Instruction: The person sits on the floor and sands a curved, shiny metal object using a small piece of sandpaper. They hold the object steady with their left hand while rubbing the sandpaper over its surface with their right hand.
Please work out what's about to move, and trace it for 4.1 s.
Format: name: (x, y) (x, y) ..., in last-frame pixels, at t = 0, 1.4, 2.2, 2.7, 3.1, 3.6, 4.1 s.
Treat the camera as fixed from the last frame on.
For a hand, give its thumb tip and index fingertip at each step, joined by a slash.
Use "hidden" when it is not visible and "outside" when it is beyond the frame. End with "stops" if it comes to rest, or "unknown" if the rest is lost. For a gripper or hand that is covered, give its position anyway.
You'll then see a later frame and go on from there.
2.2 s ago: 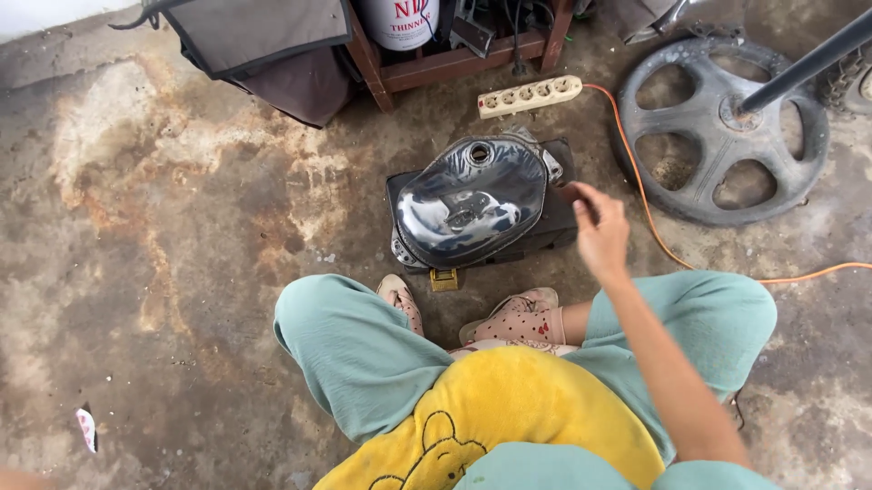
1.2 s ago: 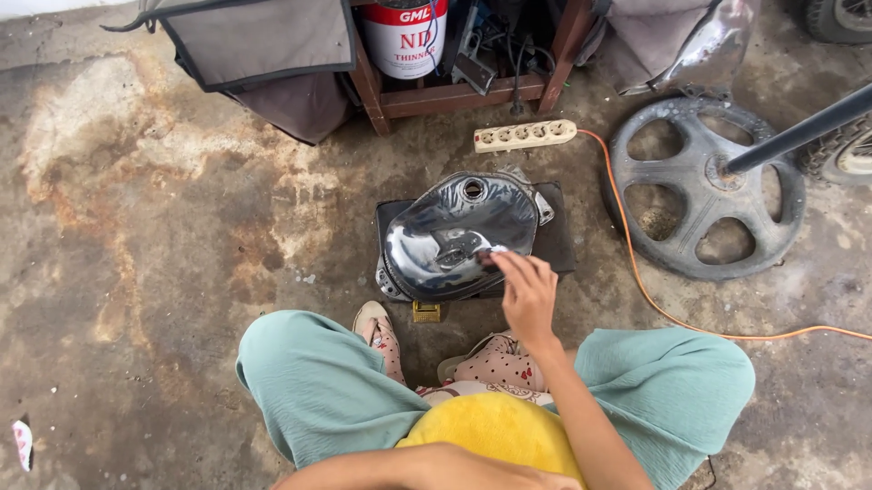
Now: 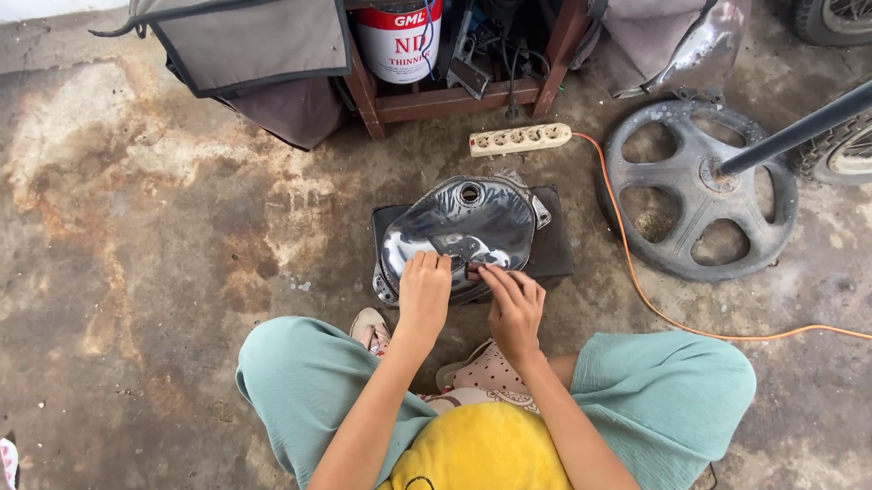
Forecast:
small folded brown sandpaper: (480, 271) (518, 244) (517, 255) (500, 263) (506, 263) (509, 261) (526, 254)
right hand: (497, 284)/(478, 269) (528, 256)/(519, 237) (530, 264)/(515, 251) (508, 271)/(486, 262) (512, 274)/(493, 267) (520, 271)/(503, 259) (534, 264)/(528, 253)

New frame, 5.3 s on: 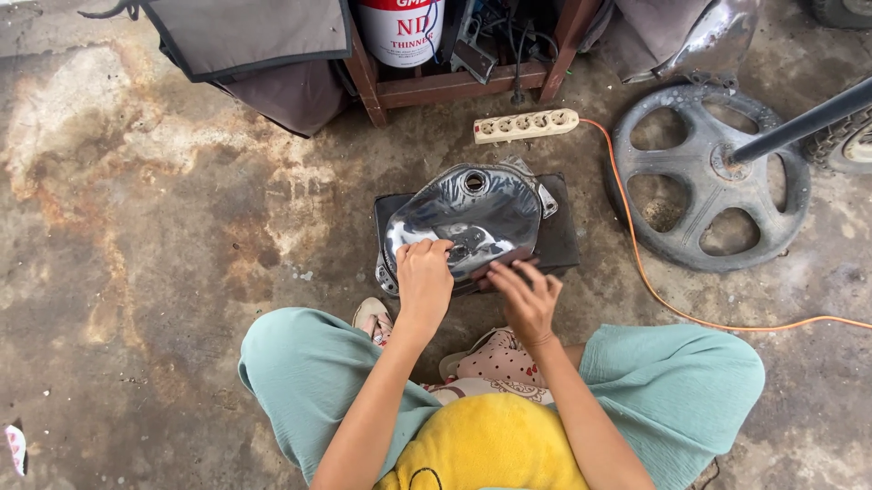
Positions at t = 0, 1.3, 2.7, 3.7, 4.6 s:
small folded brown sandpaper: (500, 274) (528, 245) (542, 245) (533, 243) (527, 250)
right hand: (505, 277)/(489, 273) (538, 259)/(519, 247) (550, 257)/(534, 243) (542, 255)/(527, 241) (537, 262)/(520, 248)

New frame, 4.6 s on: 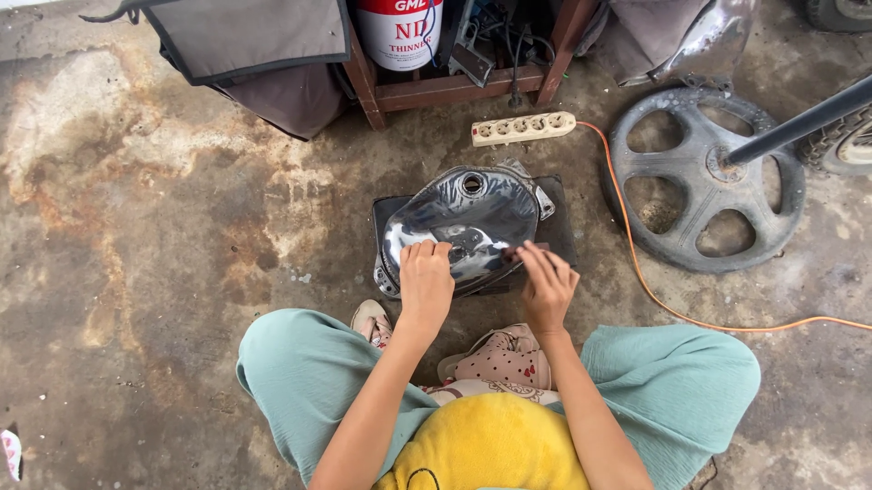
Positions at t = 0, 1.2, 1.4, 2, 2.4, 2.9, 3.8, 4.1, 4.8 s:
small folded brown sandpaper: (523, 250) (495, 271) (490, 274) (499, 263) (515, 261) (508, 261) (514, 255) (525, 245) (486, 275)
right hand: (533, 262)/(517, 249) (501, 287)/(486, 282) (501, 286)/(481, 278) (505, 276)/(485, 268) (520, 275)/(504, 263) (513, 277)/(494, 268) (519, 272)/(498, 262) (541, 256)/(525, 241) (492, 288)/(471, 280)

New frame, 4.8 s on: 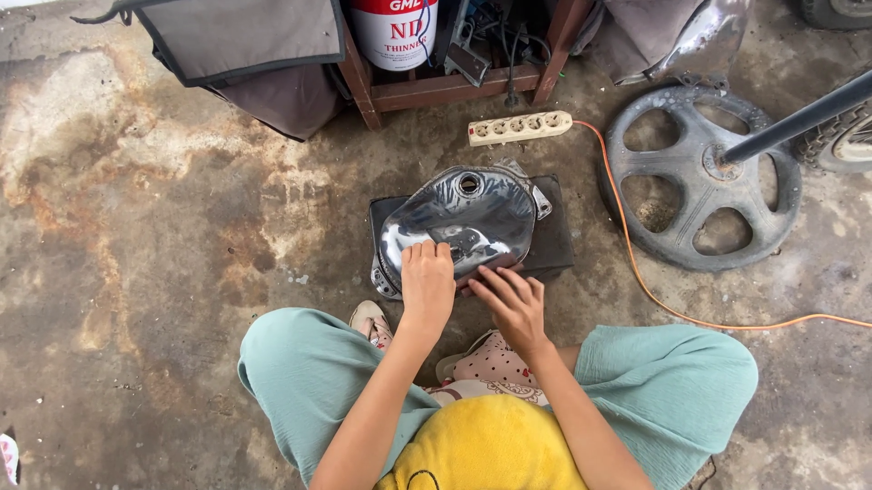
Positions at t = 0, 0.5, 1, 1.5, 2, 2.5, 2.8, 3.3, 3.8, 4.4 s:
small folded brown sandpaper: (485, 275) (482, 271) (483, 275) (485, 266) (518, 253) (511, 255) (520, 240) (523, 253) (503, 261) (504, 253)
right hand: (491, 288)/(470, 281) (486, 289)/(463, 283) (475, 294)/(460, 288) (494, 269)/(477, 262) (519, 267)/(503, 258) (513, 269)/(498, 258) (529, 247)/(523, 236) (526, 267)/(516, 257) (503, 282)/(490, 276) (512, 267)/(494, 259)

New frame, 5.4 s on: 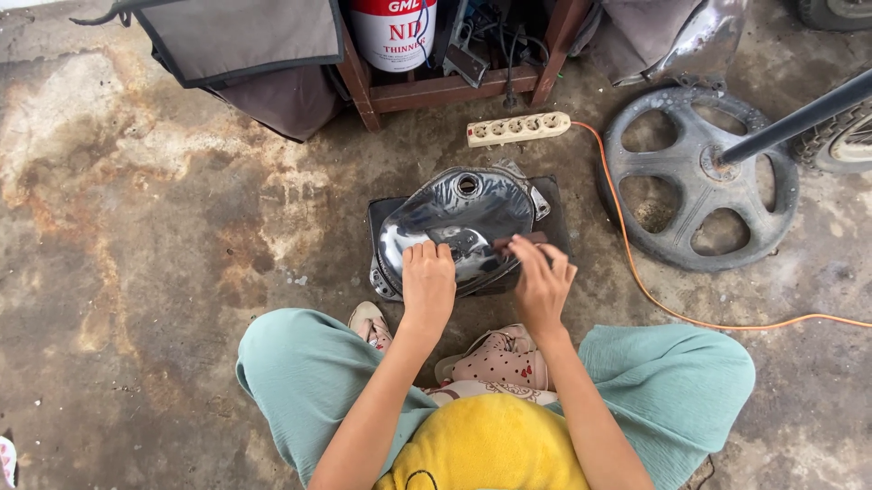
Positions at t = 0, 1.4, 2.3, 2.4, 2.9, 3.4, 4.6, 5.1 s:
small folded brown sandpaper: (518, 242) (513, 247) (513, 248) (493, 263) (501, 254) (508, 245) (487, 266) (500, 259)
right hand: (529, 257)/(508, 244) (522, 261)/(503, 247) (521, 263)/(501, 250) (497, 278)/(474, 268) (508, 267)/(489, 258) (523, 256)/(501, 245) (489, 283)/(466, 273) (505, 273)/(482, 264)

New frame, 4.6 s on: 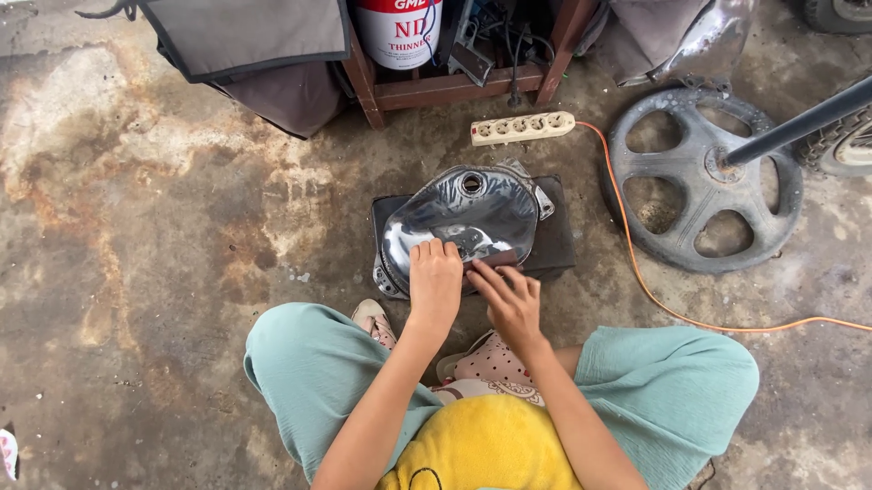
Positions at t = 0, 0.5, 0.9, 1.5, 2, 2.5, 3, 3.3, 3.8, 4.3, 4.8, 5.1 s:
small folded brown sandpaper: (490, 265) (504, 258) (493, 257) (518, 230) (512, 244) (511, 239) (520, 229) (528, 229) (509, 240) (512, 236) (525, 234) (523, 233)
right hand: (493, 282)/(469, 272) (509, 272)/(486, 263) (489, 275)/(472, 269) (533, 239)/(518, 226) (522, 258)/(502, 243) (526, 250)/(504, 236) (538, 243)/(520, 227) (543, 240)/(529, 227) (525, 250)/(503, 237) (527, 246)/(508, 232) (542, 248)/(524, 232) (539, 245)/(526, 231)

